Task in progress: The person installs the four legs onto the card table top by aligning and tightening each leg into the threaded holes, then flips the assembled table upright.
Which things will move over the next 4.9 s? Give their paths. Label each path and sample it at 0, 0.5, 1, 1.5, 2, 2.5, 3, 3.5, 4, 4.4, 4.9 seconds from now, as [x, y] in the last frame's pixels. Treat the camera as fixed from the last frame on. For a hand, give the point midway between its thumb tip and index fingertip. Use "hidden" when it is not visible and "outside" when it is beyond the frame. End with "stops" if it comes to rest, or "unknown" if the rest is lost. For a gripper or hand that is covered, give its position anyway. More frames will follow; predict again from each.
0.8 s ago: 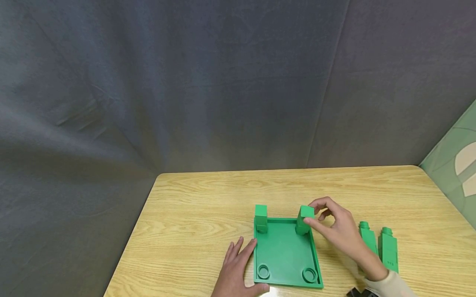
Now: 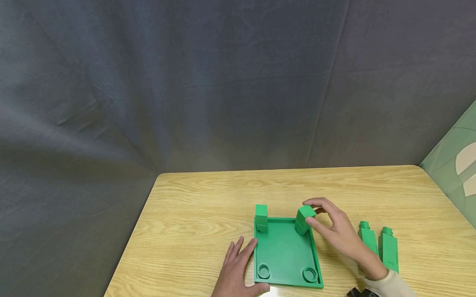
right hand: [310, 210] [311, 207] [310, 211] [310, 211] [311, 210] [312, 211] [312, 209] [334, 206] [362, 221] [374, 225] [375, 235]

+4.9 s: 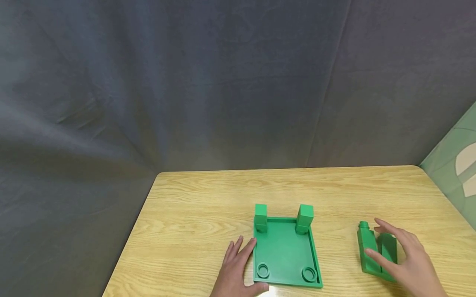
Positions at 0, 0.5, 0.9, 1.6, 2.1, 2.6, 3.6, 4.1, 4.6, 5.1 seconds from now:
green table leg: [368, 247] [368, 247] [366, 248] [360, 243] [360, 242] [360, 241] [358, 239] [356, 239] [355, 238] [363, 240]
right hand: [374, 235] [376, 246] [371, 251] [365, 249] [360, 249] [357, 248] [366, 242] [368, 243] [370, 240] [378, 237]

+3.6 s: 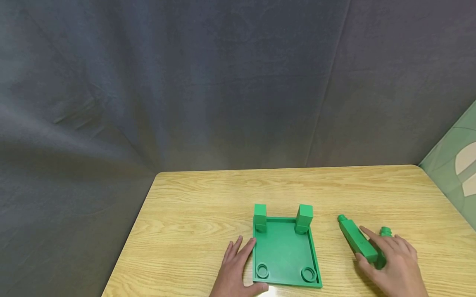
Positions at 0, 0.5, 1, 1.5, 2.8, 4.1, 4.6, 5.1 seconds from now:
green table leg: [357, 239] [355, 239] [354, 238] [362, 240] [332, 245] [267, 260] [265, 261] [262, 264]
right hand: [365, 242] [368, 243] [370, 240] [377, 237] [337, 236] [268, 253] [265, 257] [261, 260]

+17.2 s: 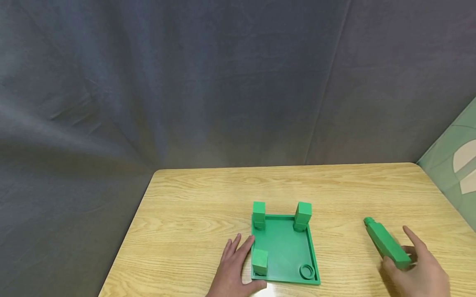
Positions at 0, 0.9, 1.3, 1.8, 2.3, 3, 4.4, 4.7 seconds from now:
green table leg: [388, 243] [390, 245] [375, 248] [350, 256] [331, 263] [322, 267] [313, 266] [313, 265]
right hand: [402, 242] [409, 239] [397, 243] [369, 249] [348, 255] [333, 263] [321, 258] [320, 259]

